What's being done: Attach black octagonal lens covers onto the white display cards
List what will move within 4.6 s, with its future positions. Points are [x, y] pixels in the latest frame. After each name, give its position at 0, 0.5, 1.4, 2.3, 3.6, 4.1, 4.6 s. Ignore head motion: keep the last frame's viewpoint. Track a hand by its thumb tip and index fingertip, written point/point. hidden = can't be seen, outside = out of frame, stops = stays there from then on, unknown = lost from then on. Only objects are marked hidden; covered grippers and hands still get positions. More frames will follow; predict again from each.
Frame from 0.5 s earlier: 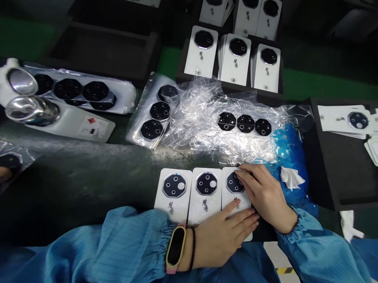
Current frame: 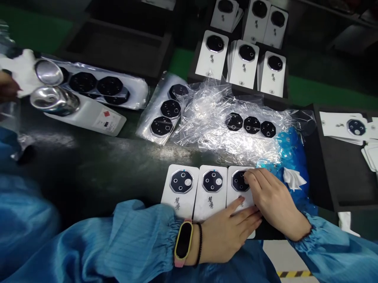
blue protective film: [240, 181] [238, 182] [233, 176] [272, 174] hidden hidden hidden
left hand: [250, 236]/[261, 219] [248, 237]/[261, 219] [248, 240]/[261, 221] [253, 242]/[262, 221] [247, 242]/[258, 222] [248, 242]/[256, 222] [246, 241]/[247, 231]
right hand: [255, 180]/[244, 179] [245, 174]/[242, 181] [236, 173]/[236, 174] [284, 173]/[275, 172] [216, 167]/[215, 176] [215, 169]/[214, 173] [209, 171]/[211, 176]

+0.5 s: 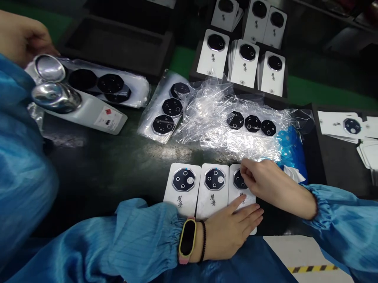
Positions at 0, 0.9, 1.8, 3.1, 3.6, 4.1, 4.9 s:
blue protective film: [239, 179] [235, 174] [274, 172] hidden hidden hidden hidden
left hand: [251, 232]/[263, 215] [250, 236]/[263, 217] [255, 238]/[264, 217] [250, 237]/[260, 218] [251, 237]/[258, 218] [249, 236]/[249, 227] [247, 232]/[248, 228]
right hand: [246, 172]/[244, 178] [238, 170]/[239, 171] [285, 170]/[276, 169] [219, 165]/[217, 174] [217, 166]/[216, 171] [212, 169]/[213, 174] [212, 167]/[214, 173]

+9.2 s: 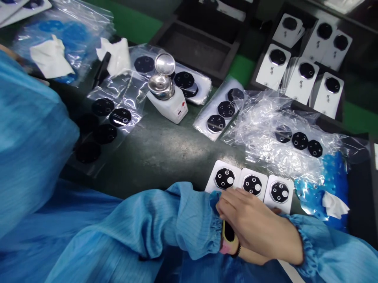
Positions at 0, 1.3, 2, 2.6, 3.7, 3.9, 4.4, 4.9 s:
white wiping cloth: [334, 205] [344, 205] [286, 206] [285, 202] [285, 201] [285, 200] [290, 198] [280, 193]
right hand: [225, 212]/[223, 221] [344, 194]/[336, 197] [293, 198]/[285, 197] [296, 207]/[282, 198] [299, 205]/[283, 196] [300, 204]/[283, 196] [300, 198]/[289, 193] [291, 195]/[277, 187]

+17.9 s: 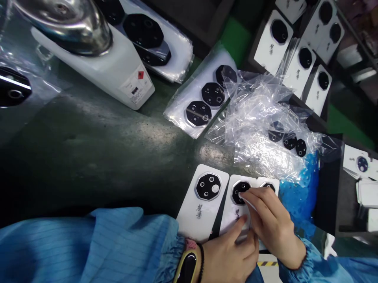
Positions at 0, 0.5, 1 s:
white wiping cloth: [248, 201] [240, 198] [240, 198]

